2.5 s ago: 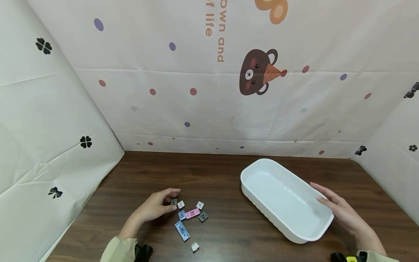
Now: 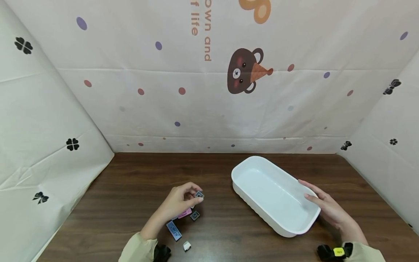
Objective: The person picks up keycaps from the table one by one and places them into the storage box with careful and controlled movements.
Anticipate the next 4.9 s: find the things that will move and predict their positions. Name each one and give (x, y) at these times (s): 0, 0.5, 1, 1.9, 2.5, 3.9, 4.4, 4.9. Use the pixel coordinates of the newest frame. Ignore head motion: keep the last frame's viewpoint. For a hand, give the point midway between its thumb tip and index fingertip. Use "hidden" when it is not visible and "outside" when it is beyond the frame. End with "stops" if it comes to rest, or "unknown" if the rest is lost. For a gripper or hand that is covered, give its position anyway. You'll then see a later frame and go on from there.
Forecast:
dark gray square keycap: (200, 195) (219, 191) (237, 186) (261, 181) (268, 188) (262, 193) stops
left hand: (203, 198) (223, 194) (241, 188) (265, 183) (273, 190) (235, 181) (200, 185) (181, 196)

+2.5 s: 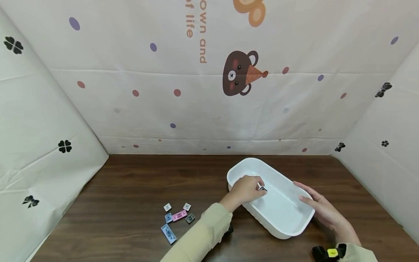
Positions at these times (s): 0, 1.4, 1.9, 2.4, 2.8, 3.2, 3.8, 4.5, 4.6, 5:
dark gray square keycap: (263, 189) (246, 196) stops
white square keycap: (168, 207) (168, 207) (168, 207) (168, 207) (168, 207) (167, 206) (167, 208) (168, 208) (169, 207) (175, 204)
left hand: (268, 191) (231, 183) (195, 188) (176, 198) (172, 201) (171, 204) (169, 212) (171, 212) (173, 211) (180, 207)

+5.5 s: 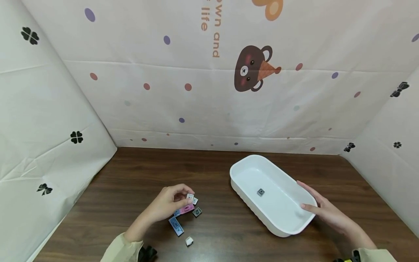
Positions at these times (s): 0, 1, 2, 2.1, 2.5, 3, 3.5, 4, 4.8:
white square keycap: (190, 197) (211, 197) (247, 189) (251, 190) (258, 191) (263, 195) (263, 209) stops
white plastic storage box: (273, 195) (267, 197) stops
left hand: (193, 200) (215, 200) (252, 192) (256, 194) (264, 195) (269, 199) (268, 205) stops
right hand: (303, 195) (297, 197) stops

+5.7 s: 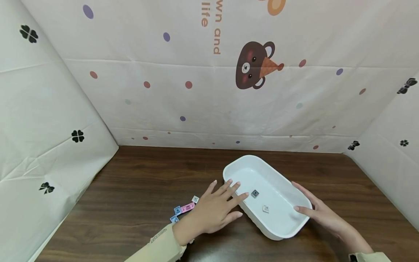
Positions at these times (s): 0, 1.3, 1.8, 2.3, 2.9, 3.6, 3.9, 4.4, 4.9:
long pink keycap: (187, 207) (187, 207) (187, 207) (187, 207) (189, 207) (187, 203) (187, 201) (191, 199) (199, 195)
left hand: (248, 205) (195, 193) (191, 196) (191, 205) (189, 209) (187, 207) (188, 205) (193, 202) (201, 198)

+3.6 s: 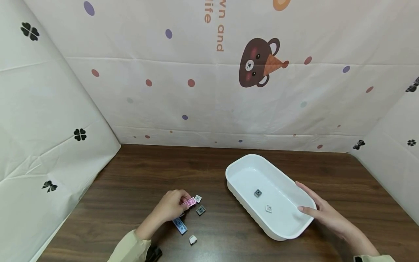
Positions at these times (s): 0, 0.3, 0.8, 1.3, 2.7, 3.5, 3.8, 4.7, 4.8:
long pink keycap: (189, 203) (189, 201) (193, 200) (201, 196) (231, 191) (249, 187) (255, 188) (269, 188) (270, 189)
left hand: (189, 206) (190, 205) (195, 202) (204, 198) (234, 193) (252, 190) (258, 190) (273, 191) (274, 191)

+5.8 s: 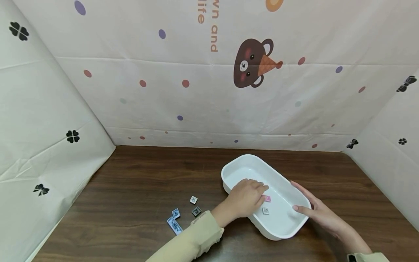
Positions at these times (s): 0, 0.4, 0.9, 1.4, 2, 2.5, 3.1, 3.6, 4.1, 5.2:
left hand: (269, 194) (269, 197) (261, 201) (249, 204) (227, 201) (210, 198) (201, 195) (200, 196) (197, 202) (198, 209)

